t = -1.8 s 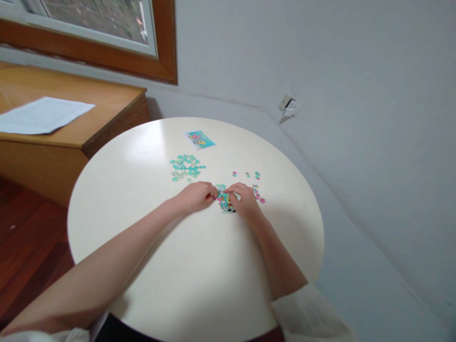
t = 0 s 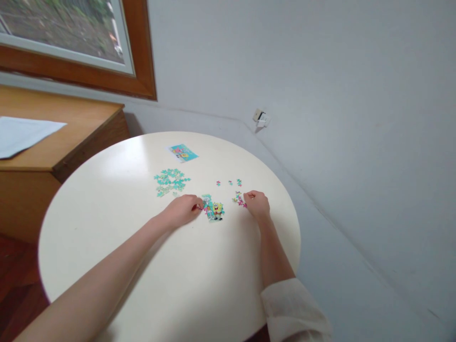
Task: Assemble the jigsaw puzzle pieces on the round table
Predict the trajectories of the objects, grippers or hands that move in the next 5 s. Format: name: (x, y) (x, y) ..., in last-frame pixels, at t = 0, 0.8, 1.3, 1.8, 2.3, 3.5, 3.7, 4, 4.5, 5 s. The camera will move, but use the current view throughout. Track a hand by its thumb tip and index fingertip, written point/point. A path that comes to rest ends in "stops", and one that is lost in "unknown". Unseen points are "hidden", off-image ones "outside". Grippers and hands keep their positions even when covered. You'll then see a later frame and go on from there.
pink jigsaw piece: (241, 201) (240, 200) (237, 197) (231, 191) (225, 187) (235, 187) stops
right hand: (245, 195)/(243, 198) (238, 203)/(242, 201) (234, 195)/(241, 197) (232, 190)/(236, 194) (227, 189)/(230, 191) (236, 184)/(235, 183) (236, 184)/(236, 183) (238, 184)/(239, 184) (238, 183)/(241, 185) (238, 184)/(238, 178)

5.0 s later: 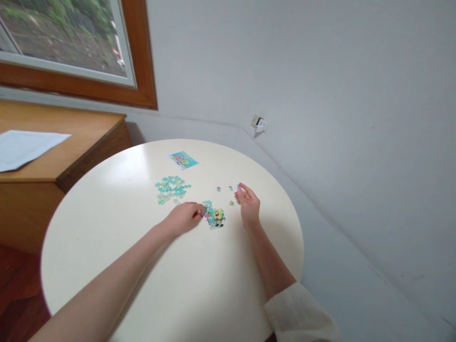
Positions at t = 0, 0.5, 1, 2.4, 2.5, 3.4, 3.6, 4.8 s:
pink jigsaw piece: (237, 193) (238, 192) (234, 190) (211, 205) (211, 206) (210, 208) (208, 209) (205, 215)
left hand: (198, 215)/(203, 220) (199, 214)/(203, 220) (199, 214)/(203, 219) (208, 210)/(209, 206) (208, 210)/(210, 206) (208, 212)/(207, 210) (207, 212)/(205, 211) (203, 220)/(200, 220)
right hand: (238, 190)/(238, 184) (236, 190)/(238, 185) (233, 191)/(234, 185) (212, 210)/(210, 202) (211, 211)/(210, 202) (210, 212)/(208, 206) (212, 210)/(209, 206) (214, 209)/(211, 208)

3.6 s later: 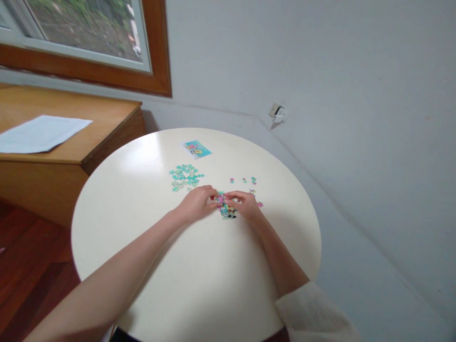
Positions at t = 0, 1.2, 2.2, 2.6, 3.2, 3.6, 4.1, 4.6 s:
pink jigsaw piece: (221, 199) (217, 205) stops
left hand: (220, 203)/(218, 202) (215, 210)/(212, 210) (216, 211)/(212, 212) (216, 211)/(213, 212) (216, 212)/(214, 211) (216, 212)/(215, 211) (212, 205)/(216, 209) (211, 206)/(217, 212)
right hand: (225, 200)/(222, 196) (226, 200)/(223, 199) (221, 207)/(219, 206) (219, 210)/(217, 207) stops

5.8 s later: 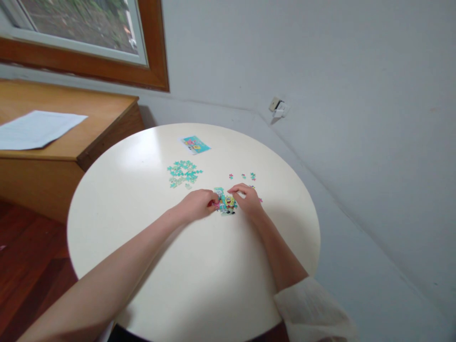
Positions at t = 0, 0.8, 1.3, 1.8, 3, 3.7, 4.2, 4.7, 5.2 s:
left hand: (216, 206)/(216, 208) (216, 201)/(216, 204) (212, 200)/(215, 204) (213, 199)/(214, 202) (218, 205)/(217, 193) (219, 205)/(216, 194) (218, 206)/(216, 193) (206, 188)/(210, 187) (205, 186)/(210, 186)
right hand: (234, 193)/(228, 194) (253, 189)/(246, 186) (245, 190)/(245, 189) (246, 190)/(243, 190) (237, 185)/(232, 183) (230, 178)/(231, 176) stops

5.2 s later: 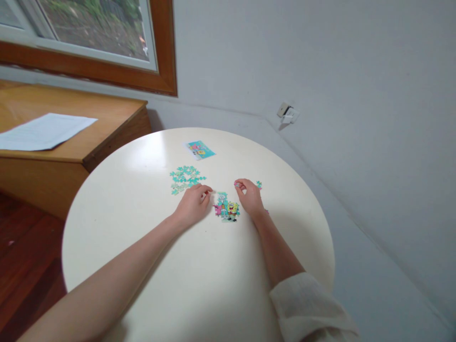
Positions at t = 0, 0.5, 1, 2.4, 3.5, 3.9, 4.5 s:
pink and teal jigsaw piece: (237, 183) (227, 184) (219, 192) stops
left hand: (208, 194)/(213, 193) (208, 194)/(214, 192) (209, 194)/(217, 190) (215, 196)/(216, 196) stops
right hand: (237, 186)/(233, 183) (229, 185)/(230, 181) (222, 192)/(220, 190) (220, 196)/(219, 195) stops

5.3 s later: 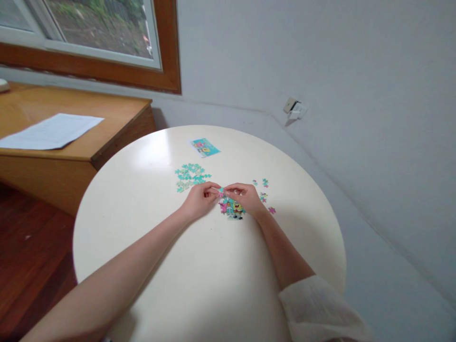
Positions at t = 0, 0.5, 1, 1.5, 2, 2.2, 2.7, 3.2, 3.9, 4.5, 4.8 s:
left hand: (221, 195)/(222, 190) (219, 191)/(220, 187) (216, 189)/(218, 185) (215, 185)/(216, 181) (214, 185)/(216, 181) (214, 186)/(216, 182) (215, 187)/(217, 184) (213, 190)/(217, 187) (215, 194)/(217, 192) (216, 200)/(217, 197) (215, 202)/(217, 198)

